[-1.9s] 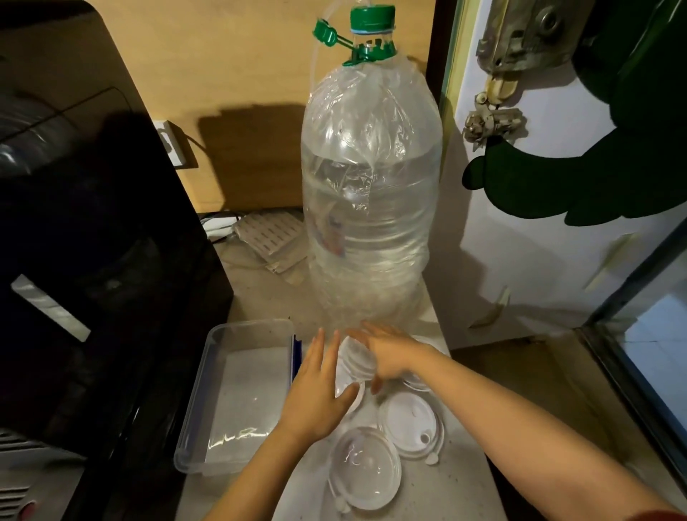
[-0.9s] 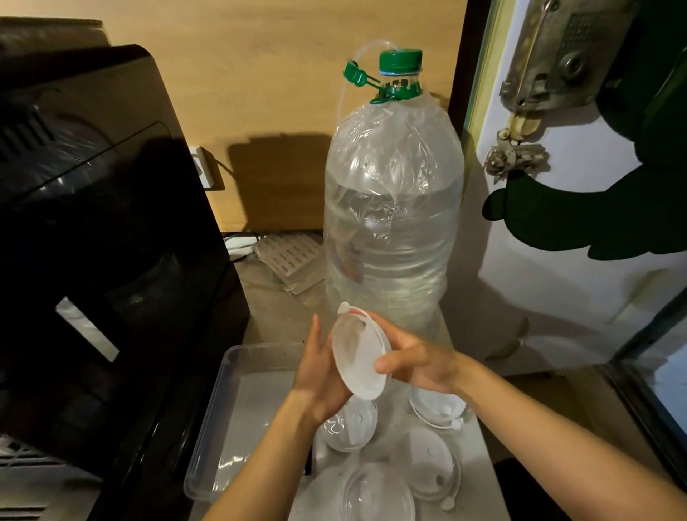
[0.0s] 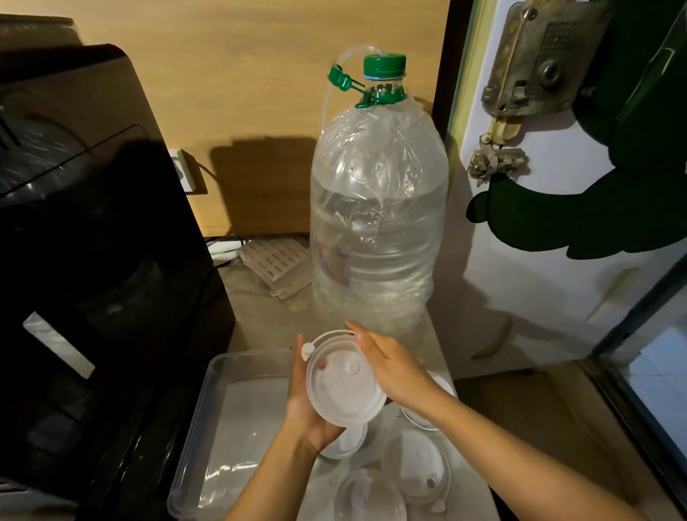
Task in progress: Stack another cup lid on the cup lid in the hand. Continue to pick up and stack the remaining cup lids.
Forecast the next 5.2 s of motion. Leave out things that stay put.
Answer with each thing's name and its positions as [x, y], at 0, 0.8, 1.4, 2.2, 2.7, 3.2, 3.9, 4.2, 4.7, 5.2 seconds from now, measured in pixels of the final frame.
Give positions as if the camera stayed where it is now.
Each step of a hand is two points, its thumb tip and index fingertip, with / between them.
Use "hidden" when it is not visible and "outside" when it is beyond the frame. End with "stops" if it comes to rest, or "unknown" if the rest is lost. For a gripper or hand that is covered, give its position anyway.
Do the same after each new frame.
white plastic cup lid: [345, 379] [329, 366] [321, 373] [323, 369] [313, 344] hidden hidden hidden hidden hidden
white plastic cup lid: [432, 400] [432, 400] [432, 400] [417, 372] [329, 307] [292, 332] [273, 354] [271, 367] [265, 379] [269, 360]
translucent plastic cup lid: [343, 438] [343, 438] [343, 438] [343, 438] [343, 438] [343, 438] [343, 438] [332, 423] [329, 417] [334, 328]
left hand: [309, 334]/[364, 345] [299, 365]/[350, 339] [296, 347]/[347, 348] [294, 360]/[343, 350] [302, 345]/[344, 321] [298, 340]/[335, 311] [281, 356]/[304, 321] [272, 356]/[296, 324] [268, 362]/[296, 334] [273, 331]/[311, 319]
right hand: [357, 327]/[343, 314] [412, 336]/[417, 313] [454, 414]/[390, 366] [446, 393]/[387, 350] [324, 344]/[333, 272] [286, 335]/[316, 289] [327, 358]/[353, 307] [316, 451]/[343, 381] [324, 437]/[344, 382] [319, 370]/[337, 284]

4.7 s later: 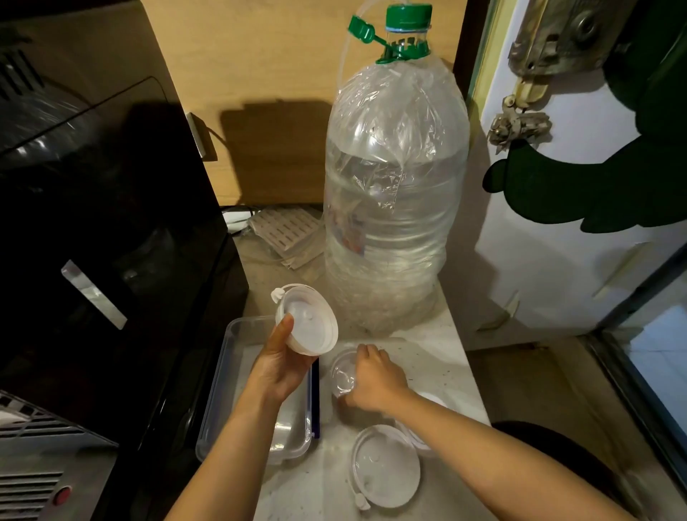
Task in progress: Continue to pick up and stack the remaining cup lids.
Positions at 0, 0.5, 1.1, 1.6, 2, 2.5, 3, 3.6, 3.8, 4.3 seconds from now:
white plastic cup lid: [308, 320] [315, 305] hidden hidden hidden hidden hidden hidden hidden hidden
translucent plastic cup lid: [347, 376] [359, 286] [327, 299] [329, 310] [332, 317] [340, 352] [322, 387] [301, 381] [301, 370] hidden
translucent plastic cup lid: [385, 465] [385, 465] [385, 465] [385, 465] [385, 465] [385, 465] [380, 475] [382, 382] [381, 326] [330, 337]
left hand: [294, 319]/[315, 297] [297, 290]/[329, 283] [304, 287]/[342, 272] [310, 301]/[346, 281] [324, 323]/[349, 294] [324, 357]/[346, 324] [310, 387]/[331, 356] [289, 383]/[311, 345] [290, 374]/[310, 332] [315, 361]/[339, 315]
right hand: [340, 396]/[358, 346] [340, 329]/[356, 249] [327, 335]/[318, 252] [332, 347]/[311, 262] [336, 357]/[315, 267] [419, 411]/[388, 340] [407, 504]/[346, 435] [390, 427]/[360, 335] [369, 370]/[372, 277] [301, 367]/[326, 281]

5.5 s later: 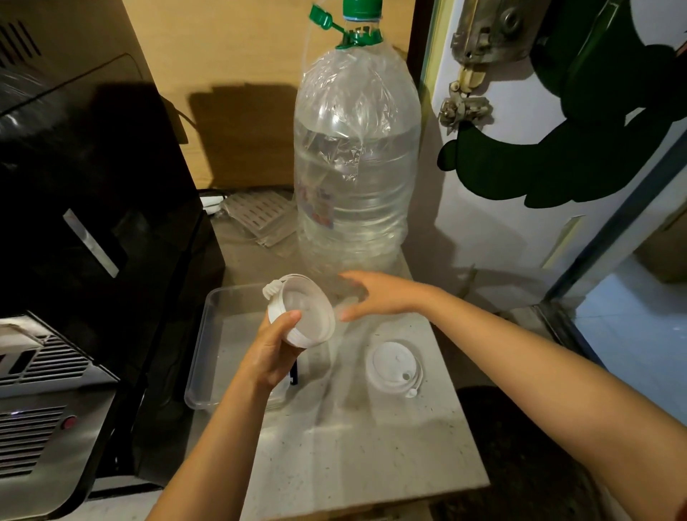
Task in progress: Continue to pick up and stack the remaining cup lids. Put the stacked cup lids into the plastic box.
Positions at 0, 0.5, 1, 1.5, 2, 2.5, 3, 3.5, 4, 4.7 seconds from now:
white plastic cup lid: hidden hidden hidden hidden hidden hidden hidden hidden [235, 299] [249, 340]
translucent plastic cup lid: [303, 312] [299, 316] [301, 312] [289, 283] hidden hidden hidden hidden hidden hidden
white plastic cup lid: [393, 366] [390, 368] [385, 354] [333, 232] [297, 254] [289, 267] [271, 282] [231, 270] [236, 303] [250, 344]
left hand: [308, 318]/[309, 288] [305, 330]/[304, 294] [308, 324]/[306, 292] [285, 286]/[301, 274] [276, 263]/[304, 247] [287, 271]/[305, 256] [277, 290]/[291, 268] [235, 253]/[205, 247] [221, 300]/[217, 298] [230, 338]/[225, 344]
right hand: [334, 317]/[339, 273] [353, 377]/[382, 337] [358, 356]/[372, 326] [322, 235]/[352, 219] [292, 291]/[309, 244] [296, 306]/[279, 226] [284, 319]/[248, 246] [230, 297]/[222, 249] [249, 294]/[242, 289] [259, 323]/[261, 319]

